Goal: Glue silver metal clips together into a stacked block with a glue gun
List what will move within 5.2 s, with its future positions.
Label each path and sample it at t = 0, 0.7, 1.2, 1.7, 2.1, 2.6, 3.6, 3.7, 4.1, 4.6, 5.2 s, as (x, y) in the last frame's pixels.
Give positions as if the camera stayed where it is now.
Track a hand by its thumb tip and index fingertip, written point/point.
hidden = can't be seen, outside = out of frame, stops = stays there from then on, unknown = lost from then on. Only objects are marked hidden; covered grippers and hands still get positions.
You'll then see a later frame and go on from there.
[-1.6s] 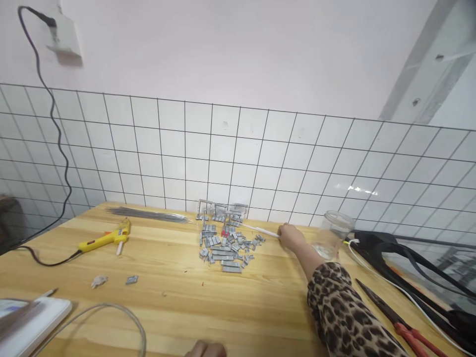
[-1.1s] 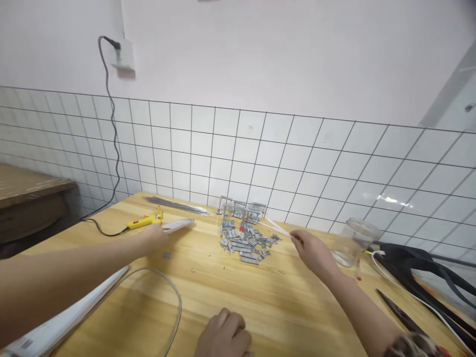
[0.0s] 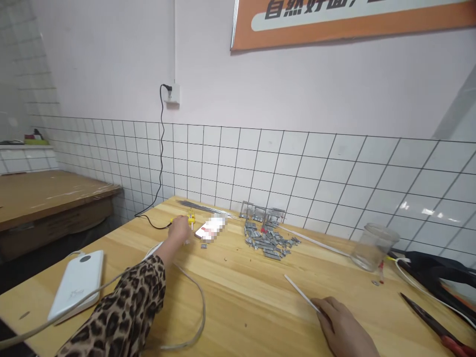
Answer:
yellow hot glue gun: (189, 219) (197, 206) (205, 194) (318, 249) (347, 273) (374, 267) (331, 272) (329, 269) (331, 271) (347, 271) (336, 271)
right hand: (318, 308)/(307, 305) (317, 304)/(306, 302) (318, 306)/(308, 303) (322, 282)/(308, 266) (331, 267)/(332, 270) (360, 261)/(360, 257) (317, 268)/(318, 265) (317, 265)/(317, 264) (326, 268)/(324, 265) (335, 260)/(333, 260) (332, 261)/(325, 260)

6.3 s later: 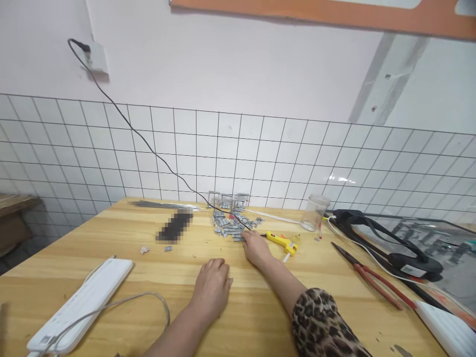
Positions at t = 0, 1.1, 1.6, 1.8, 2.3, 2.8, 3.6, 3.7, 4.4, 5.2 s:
long strip of silver metal clips: hidden hidden hidden hidden hidden hidden hidden hidden (230, 270) (229, 281)
left hand: (227, 278)/(229, 280) (218, 267)/(222, 263) (216, 266)/(221, 258) (217, 267)/(221, 261) (218, 266)/(222, 261) (218, 267)/(223, 265) (220, 267)/(224, 268) (220, 268)/(224, 267) (222, 271)/(224, 274) (219, 281)/(223, 289)
right hand: (237, 240)/(238, 234) (228, 245)/(227, 236) (227, 241)/(227, 233) (224, 244)/(224, 236) (239, 232)/(239, 225) (242, 236)/(241, 229) (238, 239)/(238, 233) (237, 242)/(236, 236) (270, 277)/(258, 268) (262, 274)/(252, 272)

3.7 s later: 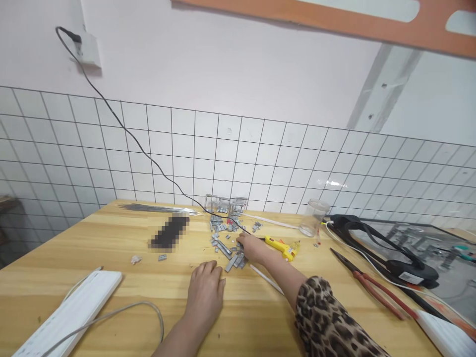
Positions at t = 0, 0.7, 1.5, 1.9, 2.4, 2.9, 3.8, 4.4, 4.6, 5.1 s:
long strip of silver metal clips: hidden (229, 281) (229, 294) (228, 292) (232, 298) (223, 286) (215, 272) (216, 276) (223, 278) (232, 285)
strip of silver metal clips: hidden (250, 275) (251, 276) (255, 285) (252, 286) (259, 282) (257, 278) stops
left hand: (219, 278)/(223, 277) (221, 283)/(223, 285) (218, 295)/(222, 302) (218, 293)/(227, 299) (228, 298)/(231, 300) (213, 289)/(221, 292) (218, 294)/(223, 307) (211, 275)/(213, 281) (219, 278)/(219, 283) (226, 285)/(228, 288)
right hand: (236, 249)/(235, 243) (272, 288)/(259, 278) (264, 285)/(253, 282) (262, 283)/(254, 281) (260, 285)/(254, 288) (264, 273)/(256, 274) (248, 248)/(247, 248) (251, 281)/(250, 277) (249, 283)/(248, 277) (245, 293)/(242, 283)

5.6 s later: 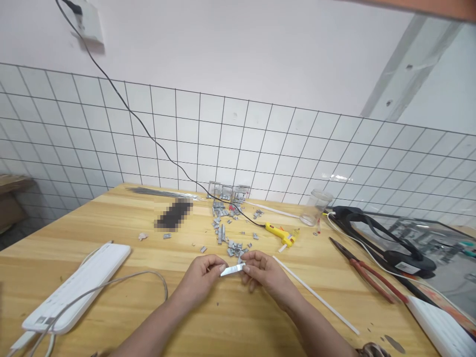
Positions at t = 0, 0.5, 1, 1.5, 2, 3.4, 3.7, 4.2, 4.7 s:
long strip of silver metal clips: (233, 269) (239, 272) (238, 278) (234, 284) (235, 287) (236, 286) (232, 298) stops
strip of silver metal clips: (254, 256) (254, 256) (254, 256) (254, 256) (254, 256) (254, 256) (254, 256) (254, 256) (247, 263)
left hand: (227, 267)/(229, 273) (235, 277)/(232, 275) (234, 279)/(235, 282) (237, 289)/(237, 290) (232, 295)/(236, 292) (235, 290)/(235, 290) (234, 294)/(236, 293) (227, 289)/(232, 287) (219, 294)/(229, 291)
right hand: (241, 266)/(242, 261) (241, 271)/(242, 268) (242, 275)/(240, 271) (236, 287)/(239, 282) (236, 296)/(239, 283) (238, 290)/(237, 292) (242, 292)/(237, 290) (244, 290)/(245, 295) (247, 275)/(243, 276)

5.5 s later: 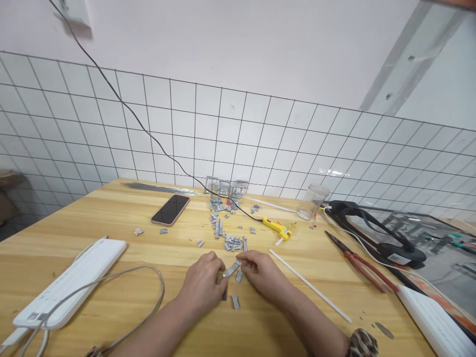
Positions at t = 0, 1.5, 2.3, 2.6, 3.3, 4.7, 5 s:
strip of silver metal clips: (232, 269) (253, 238) stops
strip of silver metal clips: (245, 244) (245, 244) (244, 269) (250, 290) (244, 300) (237, 294) (237, 290)
left hand: (223, 278)/(224, 276) (237, 292)/(235, 276) (229, 278)/(240, 264) (238, 289)/(240, 296) (239, 299)/(242, 312) (234, 292)/(239, 301) (233, 289)/(237, 299)
right hand: (244, 267)/(233, 261) (259, 239)/(256, 236) (251, 274)/(245, 276) (250, 293)/(242, 299) (259, 259)/(252, 249) (266, 264)/(259, 264) (246, 285)/(236, 286)

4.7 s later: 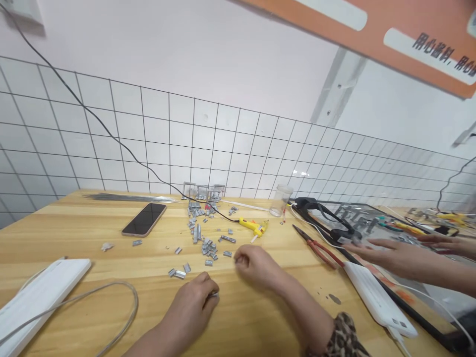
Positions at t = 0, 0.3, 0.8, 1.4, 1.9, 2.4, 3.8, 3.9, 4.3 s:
right hand: (242, 262)/(236, 263) (224, 285)/(214, 288) (269, 236)/(270, 233) (262, 241)/(263, 238) (283, 222)/(278, 218) (224, 278)/(219, 277) (226, 287)/(210, 287) (227, 285)/(211, 285) (228, 290)/(210, 288)

